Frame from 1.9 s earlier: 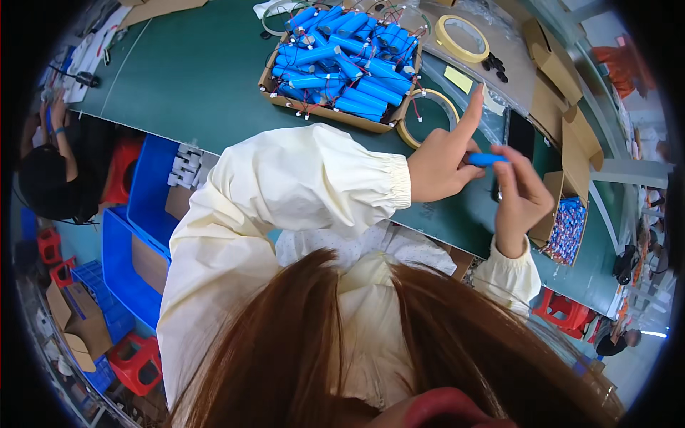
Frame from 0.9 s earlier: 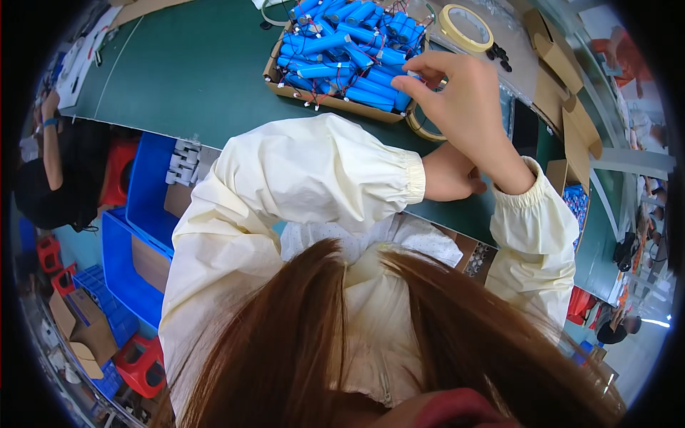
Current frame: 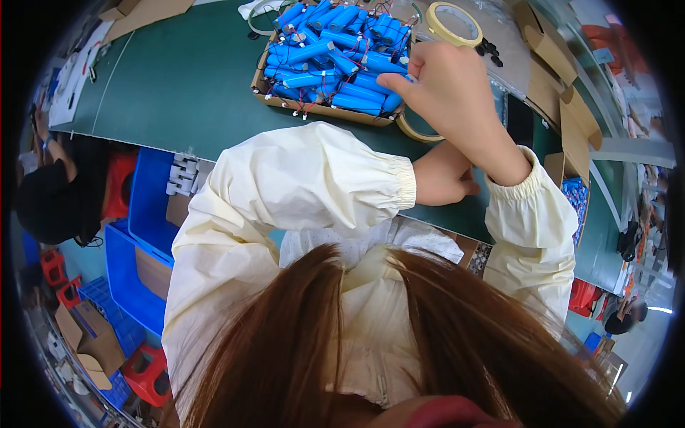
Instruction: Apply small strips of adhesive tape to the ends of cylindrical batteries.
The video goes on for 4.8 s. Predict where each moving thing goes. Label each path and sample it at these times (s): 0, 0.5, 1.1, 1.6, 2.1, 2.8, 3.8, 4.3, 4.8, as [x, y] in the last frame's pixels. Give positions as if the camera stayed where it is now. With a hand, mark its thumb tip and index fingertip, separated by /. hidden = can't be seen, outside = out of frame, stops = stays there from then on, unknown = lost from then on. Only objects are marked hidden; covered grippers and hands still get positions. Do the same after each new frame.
strip of pale adhesive tape: hidden hidden hidden [475, 140] [472, 150] [467, 167] [465, 150] [474, 155] [457, 158]
left hand: [471, 190]/[481, 172] [471, 191]/[478, 169] [474, 185]/[484, 171] [447, 178]/[452, 175] [453, 171]/[464, 154] [473, 166]/[473, 162] [463, 154]/[468, 147] [470, 153]/[470, 153] [467, 147]/[467, 147]
right hand: [389, 82]/[419, 77] [399, 75]/[415, 76] [413, 96]/[402, 80] [404, 100]/[399, 90] [416, 111]/[394, 89] [506, 145]/[503, 126] [482, 150]/[488, 147] [482, 153]/[484, 153] [528, 148]/[525, 152]

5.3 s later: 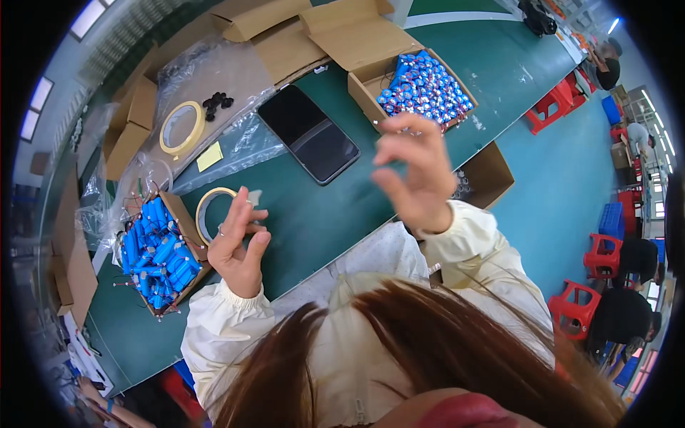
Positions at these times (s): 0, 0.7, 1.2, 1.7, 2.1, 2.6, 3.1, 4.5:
blue cylindrical battery with wires: [400, 71] [400, 71] [392, 69] [351, 89] [258, 223] [249, 220] [233, 229] [229, 252]
strip of pale adhesive tape: [253, 198] [267, 222] [267, 222] [220, 185] [221, 174] [191, 175] [194, 175] [208, 179]
small piece of pale tape: hidden hidden hidden hidden [232, 156] [238, 222] [250, 209] hidden
left hand: [262, 231]/[249, 202] [262, 232]/[258, 215] [266, 232]/[261, 215] [266, 236]/[205, 191] [272, 227]/[204, 182] [266, 220]/[178, 193] [265, 225]/[183, 197] [264, 221]/[207, 203]
right hand: [373, 171]/[381, 141] [412, 67]/[402, 21] [406, 46]/[396, 13] [374, 57]/[371, 1] [264, 202]/[236, 159] [272, 211]/[244, 212] [268, 207]/[248, 206] [259, 195]/[256, 193]

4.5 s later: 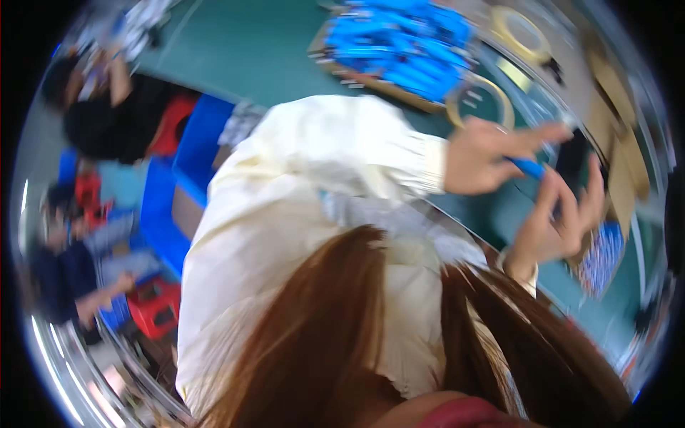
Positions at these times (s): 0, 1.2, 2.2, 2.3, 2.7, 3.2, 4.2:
blue cylindrical battery with wires: [527, 166] [542, 157] [533, 153] [538, 152] [537, 156] [548, 153] [559, 156]
left hand: [523, 176]/[559, 133] [546, 173]/[572, 124] [545, 169]/[563, 112] [532, 165]/[563, 112] [537, 171]/[564, 111] [541, 166]/[567, 102] [545, 171]/[567, 95]
right hand: [550, 170]/[550, 167] [568, 174]/[567, 153] [552, 159]/[556, 147] [557, 161]/[557, 151] [555, 161]/[549, 143] [570, 163]/[557, 144] [578, 171]/[572, 145]

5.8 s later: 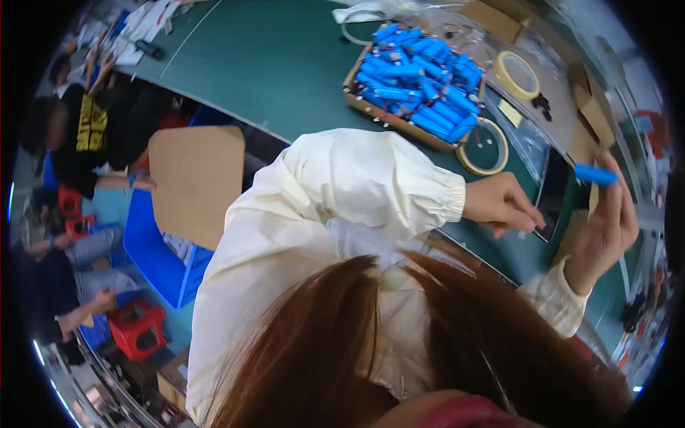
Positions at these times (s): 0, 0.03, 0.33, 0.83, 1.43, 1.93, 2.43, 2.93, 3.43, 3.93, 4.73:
blue cylindrical battery with wires: [595, 174] [596, 172] [519, 88] [411, 29] [414, 40] [416, 55] stops
strip of pale adhesive tape: hidden hidden [497, 259] [491, 259] hidden hidden hidden hidden [521, 191] [526, 192] [523, 202]
small piece of pale tape: hidden hidden hidden [418, 16] [428, 39] [432, 53] [436, 67] stops
left hand: [531, 231]/[540, 225] [528, 240]/[535, 236] [506, 264]/[513, 260] [500, 269]/[508, 262] [494, 270]/[506, 264] [493, 271]/[504, 265] [501, 264]/[510, 260] [528, 204]/[535, 195] [518, 199]/[536, 152] [523, 199]/[562, 175] [514, 202]/[537, 169]
right hand: [617, 190]/[611, 165] [615, 181]/[610, 155] [538, 81]/[521, 72] [415, 27]/[411, 20] [430, 49]/[422, 33] [444, 72]/[425, 59] [507, 90]/[486, 65] [551, 187]/[546, 170] [551, 188]/[542, 180] [525, 195]/[524, 192] [529, 204]/[530, 204]

